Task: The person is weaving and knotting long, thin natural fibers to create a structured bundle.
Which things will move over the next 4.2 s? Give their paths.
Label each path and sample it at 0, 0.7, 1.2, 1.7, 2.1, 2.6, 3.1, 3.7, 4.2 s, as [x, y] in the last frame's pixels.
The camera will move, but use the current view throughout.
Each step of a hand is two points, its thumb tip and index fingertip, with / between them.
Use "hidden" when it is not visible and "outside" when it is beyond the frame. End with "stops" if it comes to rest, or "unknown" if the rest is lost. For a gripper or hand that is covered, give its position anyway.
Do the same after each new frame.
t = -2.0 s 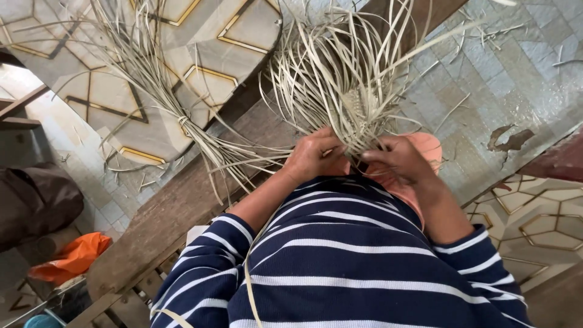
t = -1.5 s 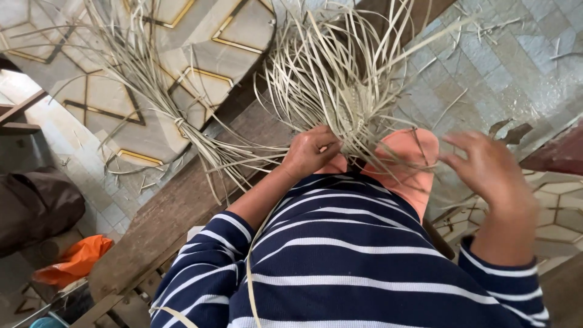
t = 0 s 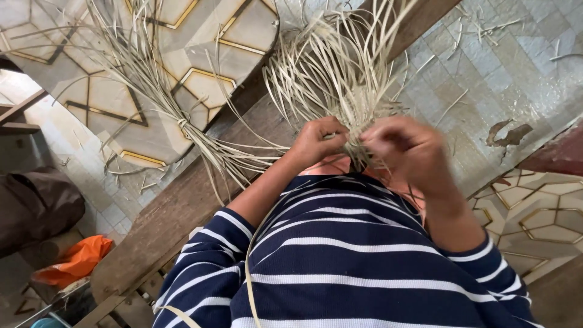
partly woven bundle of pale fibers: [353, 103] [350, 106] [353, 100] [344, 95] [342, 96] [341, 96] [349, 102] [349, 100] [343, 105]
left hand: [345, 139]/[348, 137] [326, 130]/[332, 133] [341, 133]/[344, 129] [344, 144]/[340, 137] [338, 140]/[340, 134] [344, 147]/[336, 141] [345, 147]/[341, 144] [343, 138]/[340, 134] [317, 82]/[323, 92]
right hand: [362, 142]/[367, 137] [345, 151]/[350, 150] [347, 154]/[349, 151] [341, 120]/[336, 119] [352, 124]/[352, 114] [332, 127]/[336, 120] [356, 164]/[358, 157] [342, 164]/[360, 159] [357, 168]/[364, 157]

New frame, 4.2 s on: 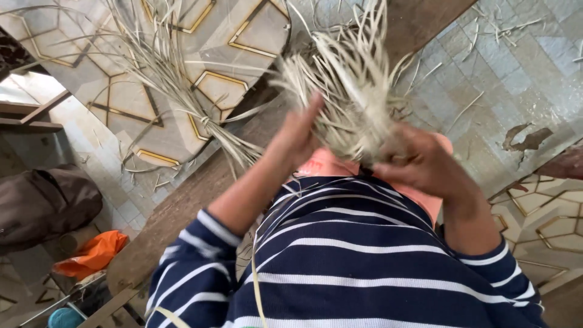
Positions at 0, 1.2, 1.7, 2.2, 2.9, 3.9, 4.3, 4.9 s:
partly woven bundle of pale fibers: [353, 109] [350, 85] [372, 69] [392, 17] [345, 95] [356, 100] [354, 99] [352, 107]
left hand: [327, 87]/[333, 96] [277, 131]/[292, 121] [296, 96]/[290, 117] [339, 183]/[338, 172] [322, 136]/[328, 126] [345, 135]/[345, 132] [342, 134]/[342, 133] [342, 145]/[338, 140]
right hand: [365, 172]/[373, 161] [379, 132]/[399, 133] [399, 121]/[416, 125] [436, 55]/[455, 57] [344, 150]/[353, 153] [345, 141]/[348, 147] [357, 115]/[359, 124] [369, 113]/[375, 109]

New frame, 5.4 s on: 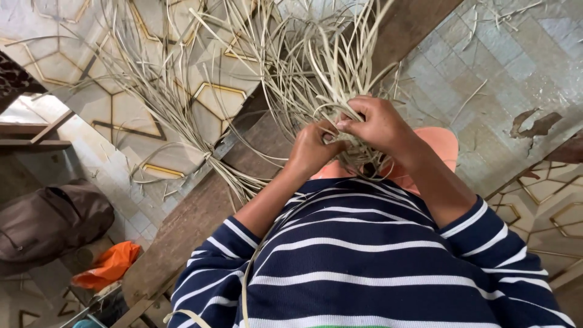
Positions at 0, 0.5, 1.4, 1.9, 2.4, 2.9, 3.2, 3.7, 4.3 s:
partly woven bundle of pale fibers: [342, 102] [346, 107] [347, 109] [346, 107] [346, 108] [349, 106] [347, 110] [337, 110] [346, 113]
left hand: [346, 146]/[338, 136] [345, 150]/[335, 145] [337, 134]/[334, 136] [334, 136]/[330, 140] [337, 134]/[336, 139] [340, 142]/[332, 140] [339, 143]/[335, 144] [349, 151]/[340, 146] [337, 138]/[333, 139]
right hand: [340, 123]/[349, 123] [340, 130]/[350, 128] [350, 140]/[356, 137] [350, 139]/[364, 144] [345, 145]/[354, 144] [344, 134]/[347, 132] [350, 136]/[356, 128] [336, 132]/[357, 127] [353, 155]/[355, 154]

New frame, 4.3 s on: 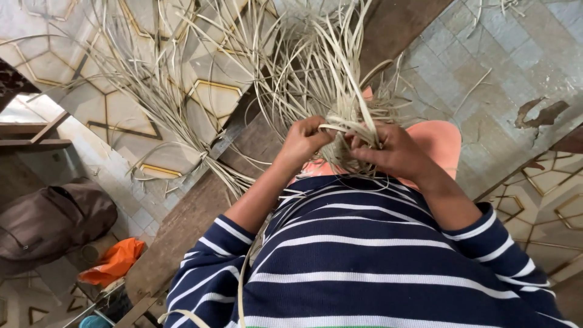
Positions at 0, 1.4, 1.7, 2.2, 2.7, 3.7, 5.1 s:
partly woven bundle of pale fibers: [343, 109] [340, 113] [343, 113] [344, 113] [346, 113] [334, 116] [323, 116]
left hand: [334, 135]/[330, 136] [339, 141]/[326, 149] [339, 142]/[329, 143] [337, 143]/[338, 139] [337, 144]/[340, 142] [346, 157]/[340, 150] [339, 155]/[338, 133]
right hand: [351, 152]/[353, 151] [342, 152]/[357, 143] [355, 152]/[357, 149] [348, 141]/[352, 161] [341, 155]/[340, 150] [343, 136]/[351, 135] [326, 137]/[319, 124]

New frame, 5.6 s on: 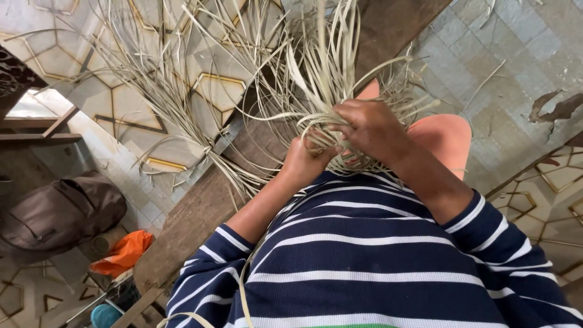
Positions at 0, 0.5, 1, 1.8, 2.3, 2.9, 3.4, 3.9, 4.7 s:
partly woven bundle of pale fibers: [326, 111] [331, 110] [339, 117] [335, 119] [337, 119] [335, 110] [331, 114] [339, 115] [348, 117]
left hand: [342, 154]/[335, 149] [337, 150]/[334, 150] [336, 147]/[334, 143] [337, 161]/[334, 159] [340, 146]/[341, 145] [357, 159]/[345, 152] [357, 163]/[351, 147] [348, 149]/[343, 147] [348, 152]/[346, 153]
right hand: [332, 127]/[334, 119] [325, 126]/[339, 119] [340, 159]/[352, 160] [356, 155]/[359, 139] [347, 162]/[353, 154] [333, 131]/[341, 129] [335, 139]/[366, 141] [357, 159]/[356, 147] [352, 154]/[364, 159]

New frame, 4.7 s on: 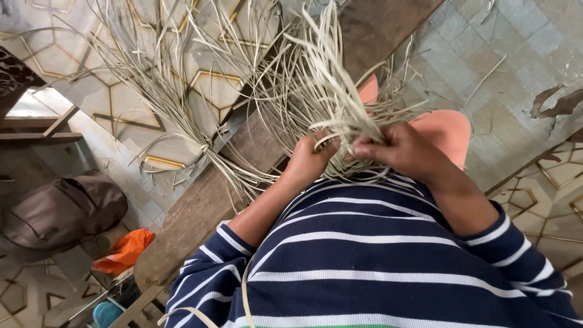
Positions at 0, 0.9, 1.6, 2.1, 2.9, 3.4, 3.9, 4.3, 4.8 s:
right hand: [346, 151]/[358, 156] [346, 149]/[363, 162] [344, 155]/[365, 149] [339, 140]/[344, 145] [334, 132]/[352, 133] [344, 166]/[354, 159] [345, 135]/[355, 133] [343, 161]/[353, 160] [346, 143]/[351, 126]

